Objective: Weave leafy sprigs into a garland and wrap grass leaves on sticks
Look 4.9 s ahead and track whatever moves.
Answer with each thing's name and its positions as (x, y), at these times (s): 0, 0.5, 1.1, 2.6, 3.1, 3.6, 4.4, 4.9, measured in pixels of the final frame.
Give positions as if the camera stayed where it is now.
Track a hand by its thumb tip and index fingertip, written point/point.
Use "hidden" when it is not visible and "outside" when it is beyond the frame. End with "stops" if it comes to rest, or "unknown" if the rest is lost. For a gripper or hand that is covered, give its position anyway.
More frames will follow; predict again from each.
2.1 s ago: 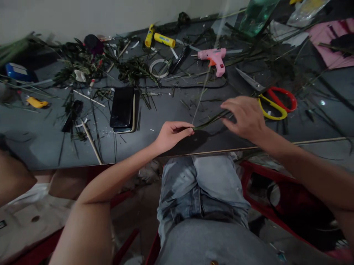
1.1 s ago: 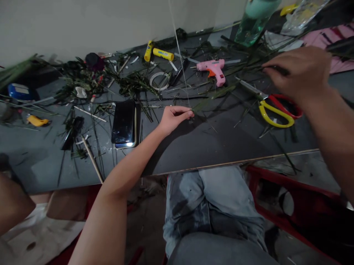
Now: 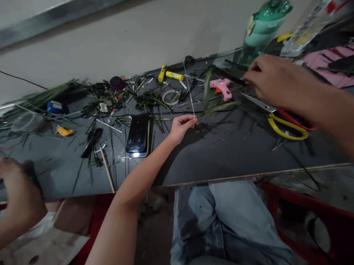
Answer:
long green grass leaf: (207, 87) (223, 113) (176, 113) (222, 124) (226, 94) (227, 104) (188, 124) (182, 142)
thin pale stick: (189, 88) (191, 88) (191, 87) (193, 87) (190, 90) (192, 90) (194, 83) (190, 69)
left hand: (198, 118)/(196, 120) (200, 120)/(198, 122) (200, 125)/(200, 127) (199, 124)/(198, 124) (201, 119)/(201, 119) (202, 119)/(201, 118) (202, 120)/(201, 122) (200, 119)/(199, 120)
right hand: (239, 82)/(241, 78) (255, 134)/(241, 129) (207, 91)/(197, 92) (285, 109)/(280, 91) (238, 78)/(233, 73) unknown

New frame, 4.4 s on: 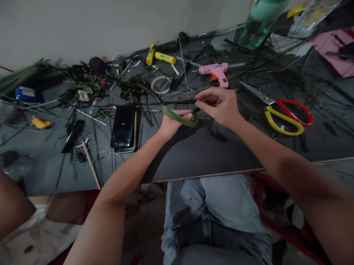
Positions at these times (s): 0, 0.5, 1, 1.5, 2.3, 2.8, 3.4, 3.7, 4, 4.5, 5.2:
long green grass leaf: (178, 118) (171, 137) (204, 93) (210, 97) (212, 97) (214, 102) (217, 114) (220, 130) (220, 137) (215, 95) (192, 95)
thin pale stick: (184, 68) (179, 49) (180, 74) (203, 80) (205, 95) (207, 104) (206, 113) (205, 114) (206, 119) (199, 69) (167, 71)
left hand: (194, 114)/(193, 115) (192, 113)/(190, 113) (190, 112)/(191, 111) (189, 120)/(188, 124) (187, 124)/(184, 127) (186, 126)/(180, 128) (185, 129)/(176, 130) (182, 128)/(174, 129) (182, 130)/(177, 132) (192, 117)/(192, 116) (181, 102)/(183, 103)
right hand: (193, 104)/(193, 101) (191, 116)/(185, 111) (190, 78)/(194, 75) (236, 17)/(223, 39) (250, 24)/(226, 39) (245, 59)/(230, 65) (245, 78)/(246, 86) unknown

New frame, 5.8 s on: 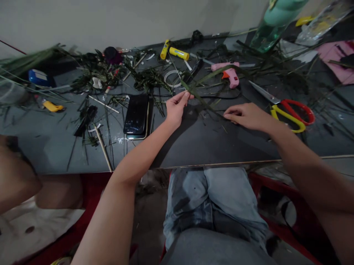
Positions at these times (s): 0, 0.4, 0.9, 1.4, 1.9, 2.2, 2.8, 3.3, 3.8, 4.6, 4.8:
long green grass leaf: (209, 77) (216, 78) (210, 79) (219, 80) (222, 80) (223, 83) (213, 103) (211, 103) (213, 111) (220, 82) (218, 85)
thin pale stick: (177, 72) (185, 76) (180, 72) (192, 63) (191, 35) (198, 65) (184, 31) (193, 60) (213, 46) (199, 44) (193, 67)
left hand: (189, 91)/(191, 92) (197, 97)/(195, 96) (191, 93)/(189, 94) (204, 100)/(202, 100) (205, 100)/(203, 101) (206, 101)/(204, 103) (203, 100)/(203, 100) (202, 100)/(200, 89) (202, 102)/(200, 97) stops
right hand: (225, 116)/(225, 118) (195, 100)/(199, 100) (203, 110)/(211, 111) (204, 96)/(204, 97) (207, 100)/(203, 101) (206, 103)/(203, 104) (213, 91)/(213, 84) (208, 88)/(205, 89) (209, 106)/(210, 109) (203, 103)/(203, 106) (203, 105)/(200, 106)

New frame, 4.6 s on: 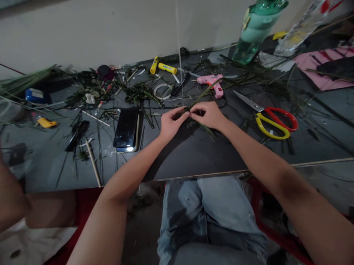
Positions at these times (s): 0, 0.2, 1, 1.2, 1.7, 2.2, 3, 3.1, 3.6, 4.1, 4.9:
thin pale stick: (180, 63) (177, 82) (182, 62) (182, 59) (186, 61) (180, 92) (175, 71) (174, 69) (169, 70) (171, 70) (174, 71)
right hand: (189, 114)/(190, 117) (189, 116)/(188, 117) (190, 113)/(189, 115) (190, 115)/(189, 116) (188, 113)/(187, 109) (188, 112)/(188, 114) (188, 115)/(189, 116) (189, 116)/(188, 116) (190, 115)/(190, 116) (192, 112)/(190, 112) (191, 111)/(191, 113)

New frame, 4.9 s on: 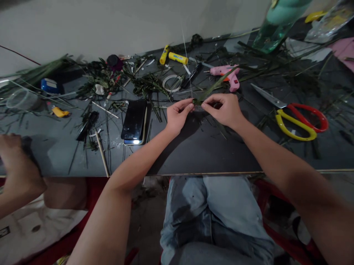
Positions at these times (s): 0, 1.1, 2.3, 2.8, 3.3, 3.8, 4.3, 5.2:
long green grass leaf: (210, 89) (214, 120) (211, 86) (209, 89) (212, 86) (211, 87) (211, 87) (212, 90)
thin pale stick: (186, 59) (187, 94) (185, 93) (189, 99) (185, 82) (187, 51) (194, 68) (203, 67)
left hand: (195, 104)/(194, 100) (200, 109)/(199, 101) (198, 108)/(199, 107) (197, 108)/(198, 107) (199, 111)/(200, 105) (197, 110)/(197, 105) (197, 109)/(197, 104) (198, 111)/(200, 106)
right hand: (202, 105)/(203, 107) (199, 106)/(198, 99) (201, 110)/(200, 96) (201, 108)/(202, 97) (202, 108)/(201, 96) (204, 106)/(200, 99) (202, 109)/(199, 105) (200, 110)/(201, 110)

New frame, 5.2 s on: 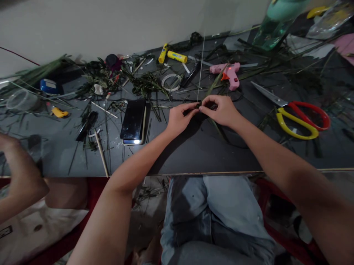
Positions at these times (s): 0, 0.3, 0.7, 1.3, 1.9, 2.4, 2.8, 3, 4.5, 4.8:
long green grass leaf: (211, 88) (210, 87) (209, 88) (210, 88) (213, 123) (215, 121) (215, 121) (215, 120) (214, 122) (215, 123)
thin pale stick: (201, 65) (194, 56) (196, 57) (202, 49) (210, 63) (211, 52) (209, 52) (203, 54) (207, 57) (231, 75)
right hand: (200, 109)/(201, 109) (200, 108)/(200, 107) (199, 107)/(199, 108) (197, 107)/(198, 109) (198, 108)/(197, 105) (199, 106)/(199, 102) (197, 105)/(199, 108) (196, 104)/(199, 108) (198, 110)/(200, 110) (197, 110)/(198, 107)

